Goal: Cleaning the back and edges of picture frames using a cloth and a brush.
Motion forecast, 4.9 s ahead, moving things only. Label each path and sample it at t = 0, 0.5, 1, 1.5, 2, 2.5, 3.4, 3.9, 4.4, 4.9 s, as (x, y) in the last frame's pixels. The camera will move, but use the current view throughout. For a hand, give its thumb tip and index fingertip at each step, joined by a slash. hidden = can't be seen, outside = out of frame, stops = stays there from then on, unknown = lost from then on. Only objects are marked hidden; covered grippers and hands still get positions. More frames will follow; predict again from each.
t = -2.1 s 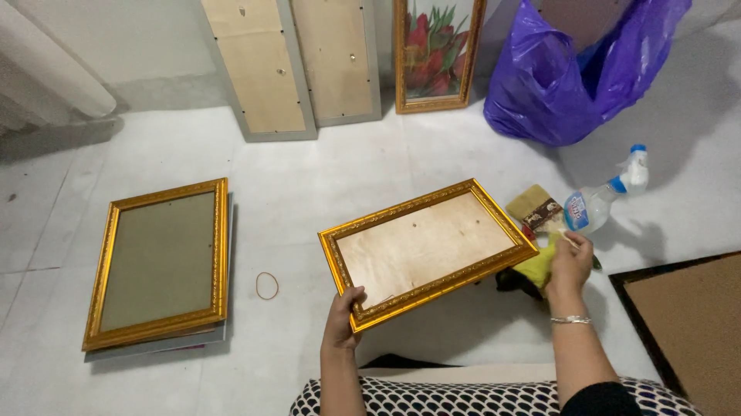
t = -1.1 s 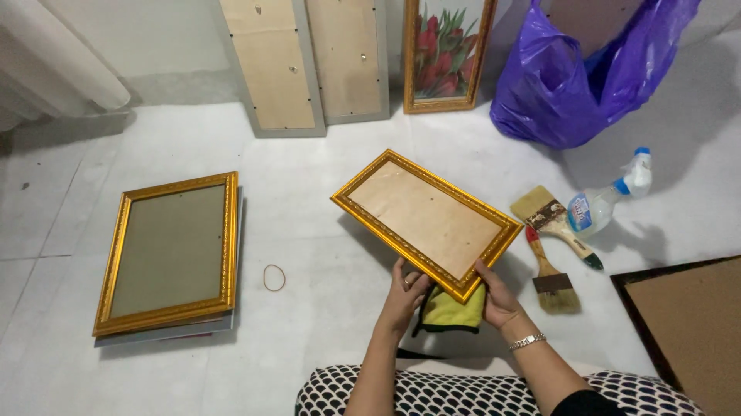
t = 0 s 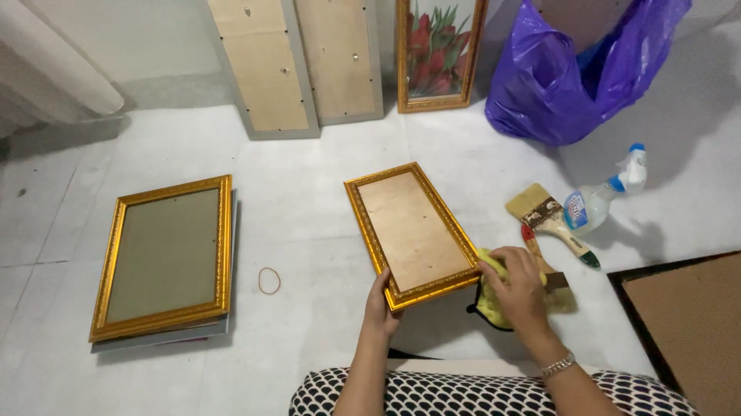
gold picture frame with beige backing: (411, 233) (413, 234) (417, 232) (419, 232) (414, 236) (411, 235) (440, 247) (453, 242) (436, 240) (430, 240)
yellow and black cloth: (496, 295) (452, 276) (440, 287) (436, 283) (488, 274) (485, 254) (484, 326) (455, 327) (487, 315) (447, 294)
left hand: (387, 271)/(394, 266) (389, 272)/(413, 272) (388, 272)/(421, 282) (389, 272)/(418, 287) (385, 272)/(409, 267) (385, 271)/(406, 268) (337, 275)/(390, 265) (421, 292)/(421, 286) (385, 276)/(393, 274) (376, 270)/(387, 261)
right hand: (478, 264)/(490, 256) (427, 310)/(423, 294) (413, 315)/(409, 301) (411, 317)/(408, 307) (471, 276)/(467, 272) (477, 272)/(467, 267) (480, 263)/(463, 264) (462, 265)/(461, 281) (478, 256)/(488, 279) (419, 299)/(422, 282)

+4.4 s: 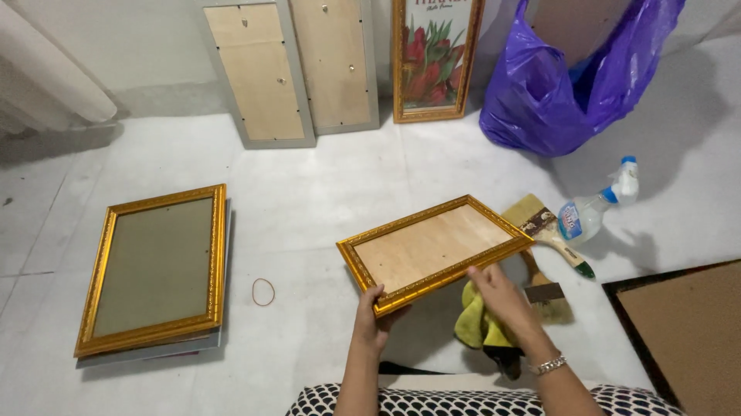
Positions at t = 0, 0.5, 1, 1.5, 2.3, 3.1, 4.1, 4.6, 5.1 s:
gold picture frame with beige backing: (432, 251) (426, 251) (427, 254) (429, 256) (426, 253) (423, 248) (417, 226) (399, 240) (414, 239)
yellow and black cloth: (483, 326) (443, 305) (462, 302) (438, 297) (440, 286) (532, 283) (450, 323) (460, 361) (515, 309)
left hand: (381, 287)/(389, 285) (372, 281)/(383, 272) (370, 284)/(382, 277) (377, 288)/(390, 282) (396, 292)/(392, 284) (361, 306)/(364, 283) (425, 289)/(407, 265) (400, 286)/(383, 270) (405, 293)/(386, 265)
right hand: (474, 267)/(484, 289) (415, 310)/(418, 292) (452, 290)/(452, 271) (411, 317)/(404, 308) (423, 309)/(416, 300) (553, 248)/(541, 244) (462, 286)/(452, 288) (431, 333)/(434, 319) (524, 275)/(519, 263)

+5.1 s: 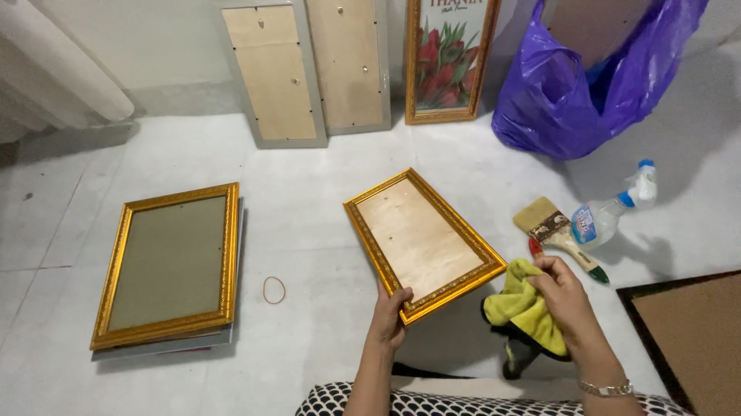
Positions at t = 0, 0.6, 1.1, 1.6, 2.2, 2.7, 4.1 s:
gold picture frame with beige backing: (420, 242) (426, 243) (422, 246) (427, 243) (425, 243) (457, 276) (442, 255)
yellow and black cloth: (522, 314) (447, 303) (511, 284) (445, 290) (506, 297) (534, 338) (457, 345)
left hand: (410, 295)/(392, 267) (399, 283)/(419, 290) (390, 282)/(412, 279) (400, 287)/(418, 291) (391, 287)/(410, 288) (387, 304)/(393, 317) (377, 284)/(391, 277)
right hand: (531, 280)/(527, 268) (420, 331)/(415, 313) (505, 284)/(496, 275) (418, 327)/(413, 308) (525, 271)/(515, 262) (515, 266)/(499, 261) (447, 285)/(448, 319)

